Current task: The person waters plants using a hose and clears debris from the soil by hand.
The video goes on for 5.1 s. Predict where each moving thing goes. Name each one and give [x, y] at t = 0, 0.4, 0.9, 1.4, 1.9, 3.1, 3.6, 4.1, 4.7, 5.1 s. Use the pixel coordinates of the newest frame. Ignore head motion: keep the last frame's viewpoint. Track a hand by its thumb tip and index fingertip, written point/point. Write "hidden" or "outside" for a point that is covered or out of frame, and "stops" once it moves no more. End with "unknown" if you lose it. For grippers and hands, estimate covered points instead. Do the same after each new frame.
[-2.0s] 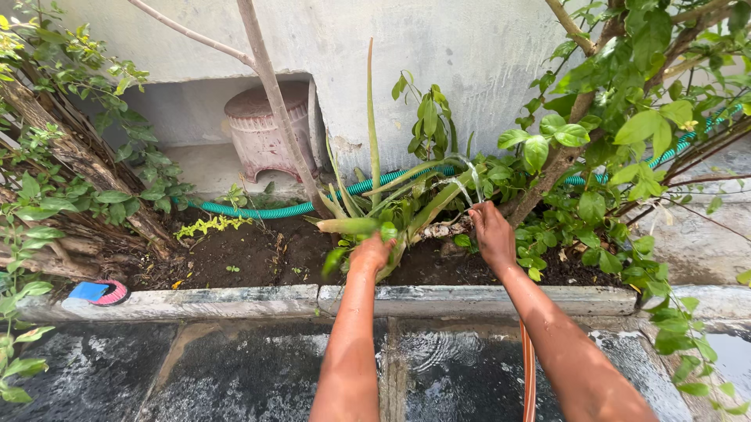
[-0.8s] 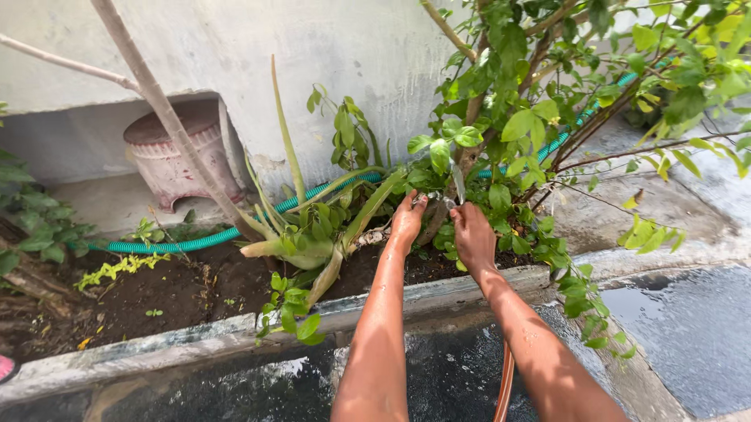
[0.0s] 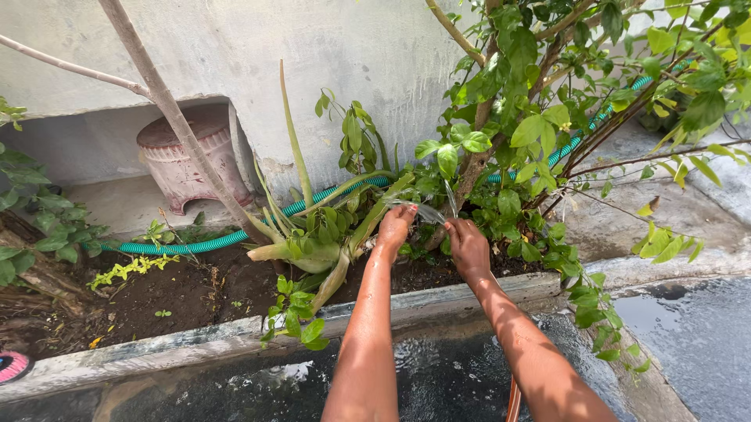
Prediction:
orange garden hose: [514, 399] [513, 399] [510, 385] [510, 371] [499, 335] [484, 311] [481, 336] [467, 350] [459, 364] [457, 363]
left hand: [415, 208]/[411, 206] [432, 207]/[423, 204] [440, 203]/[430, 200] [455, 194]/[447, 186] [465, 196]/[461, 180] [486, 235]/[485, 223] [459, 258]/[465, 252] [431, 260]/[436, 252] [416, 261]/[420, 252] [418, 261]/[421, 252]
right hand: [448, 225]/[448, 223] [448, 224]/[453, 225] [459, 218]/[459, 217] [468, 215]/[471, 213] [483, 193]/[484, 193] [483, 166]/[479, 166] [455, 204]/[455, 202] [414, 208]/[415, 205] [398, 212]/[398, 210] [399, 222]/[400, 219]

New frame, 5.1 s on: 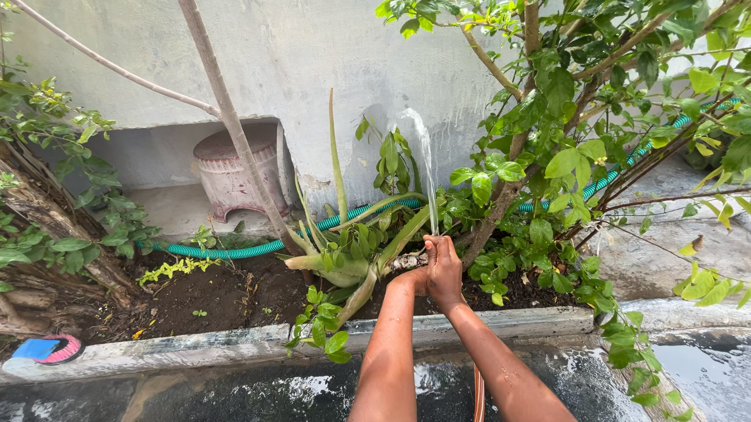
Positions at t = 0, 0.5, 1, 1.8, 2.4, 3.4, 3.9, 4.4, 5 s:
orange garden hose: [479, 390] [478, 390] [478, 391] [476, 389] [477, 391] [462, 326] [445, 290] [371, 259] [354, 260]
left hand: [443, 283]/[446, 274] [442, 285]/[446, 276] [441, 284]/[445, 274] [441, 284]/[444, 273] [440, 281]/[442, 269] [451, 265]/[455, 259] [448, 262]/[453, 256] [370, 186]/[378, 192] [353, 179]/[366, 188]
right hand: [428, 242]/[429, 239] [426, 244]/[426, 240] [424, 249]/[424, 245] [421, 251]/[421, 244] [419, 251]/[418, 245] [437, 201]/[439, 198] [414, 147]/[417, 151] [282, 27]/[287, 39] outside/[273, 14]

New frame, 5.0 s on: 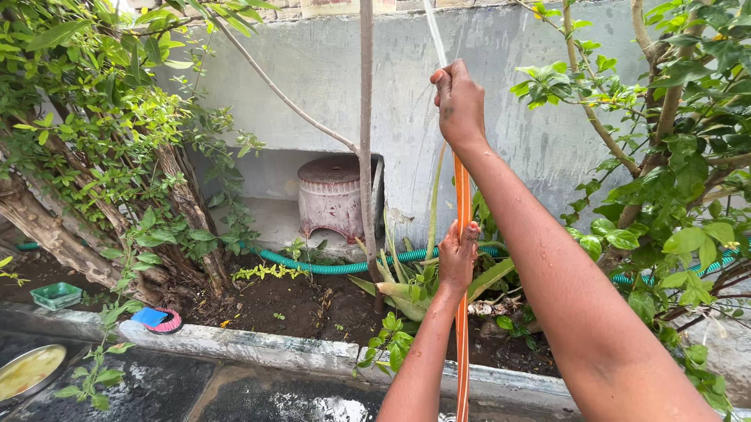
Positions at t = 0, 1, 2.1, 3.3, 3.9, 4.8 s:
orange garden hose: [462, 299] [461, 314] [553, 245] outside outside outside
left hand: [472, 224]/[476, 234] [475, 221]/[475, 234] [561, 256]/[563, 261] [669, 312]/[659, 295] [636, 346]/[631, 326] [631, 350]/[633, 326]
right hand: [439, 70]/[437, 82] [459, 61]/[455, 72] [523, 130]/[543, 108] [713, 320]/[725, 293] [705, 356]/[710, 324] [670, 344]/[676, 312]

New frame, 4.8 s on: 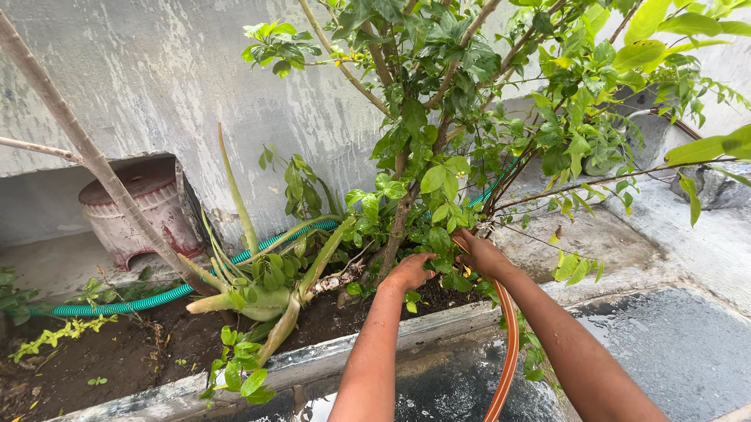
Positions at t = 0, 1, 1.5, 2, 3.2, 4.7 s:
orange garden hose: [512, 332] [512, 337] [501, 343] [499, 353] [484, 375] [423, 371]
left hand: [433, 275]/[433, 254] [436, 276]/[434, 253] [438, 275]/[434, 249] [435, 275]/[430, 248] [404, 251]/[398, 236] [276, 225]/[277, 220]
right hand: [457, 259]/[458, 231] [463, 234]/[465, 231] [456, 247]/[460, 242] [450, 255]/[455, 249] [416, 279]/[417, 271] [354, 255]/[355, 245]

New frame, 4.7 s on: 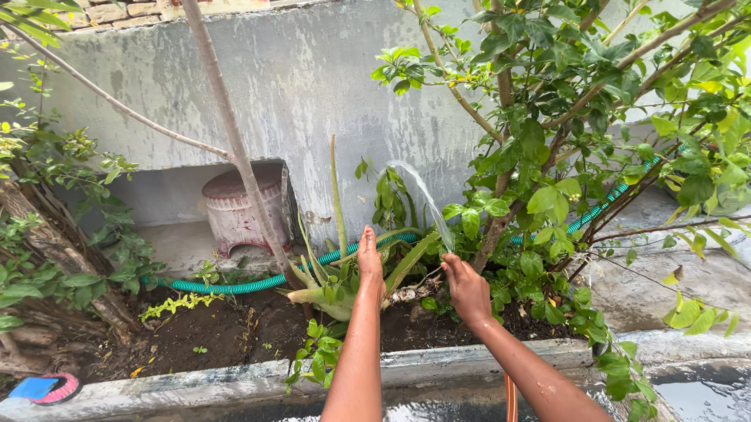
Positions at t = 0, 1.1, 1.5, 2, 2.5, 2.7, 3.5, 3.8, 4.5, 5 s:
orange garden hose: [512, 396] [490, 380] [490, 379] [491, 381] [493, 376] [484, 364] [479, 362] [479, 365] [467, 378] [467, 404]
left hand: [368, 231]/[367, 226] [385, 226]/[385, 221] [383, 228]/[383, 223] [386, 229]/[387, 224] [376, 223]/[375, 220] [373, 224]/[374, 221] [374, 232]/[375, 231] [372, 234]/[373, 233] [362, 243]/[361, 242] [395, 236]/[398, 232]
right hand: [445, 267]/[446, 258] [443, 250]/[446, 243] [441, 250]/[443, 242] [442, 250]/[444, 241] [438, 242]/[441, 234] [436, 235]/[439, 227] [431, 238]/[435, 229] [431, 240]/[433, 231] [414, 254]/[418, 246] [405, 273]/[407, 263]

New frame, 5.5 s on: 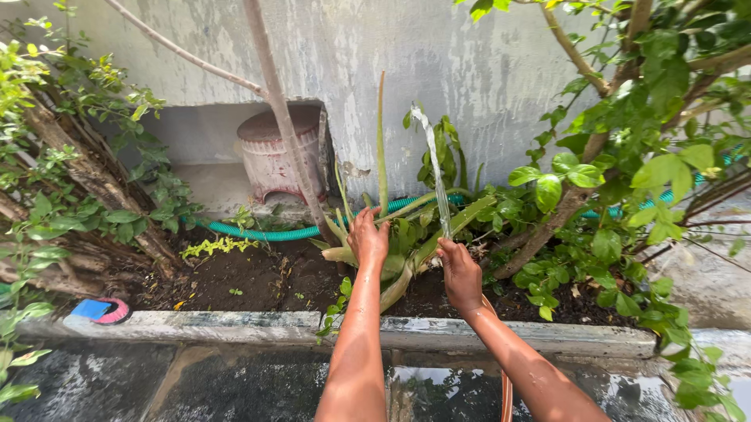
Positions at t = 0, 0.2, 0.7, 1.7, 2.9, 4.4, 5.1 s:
orange garden hose: [506, 393] [502, 392] [494, 395] [492, 404] outside [400, 410] outside
left hand: [387, 224]/[378, 210] [383, 232]/[372, 216] [389, 230]/[379, 214] [387, 227]/[379, 210] [299, 257]/[293, 238] [171, 313]/[162, 297] [207, 327]/[204, 315]
right hand: [439, 251]/[441, 240] [433, 253]/[434, 243] [423, 251]/[425, 241] [413, 261]/[416, 250] [310, 276]/[313, 266] [236, 280]/[242, 273] [227, 298]/[233, 292]

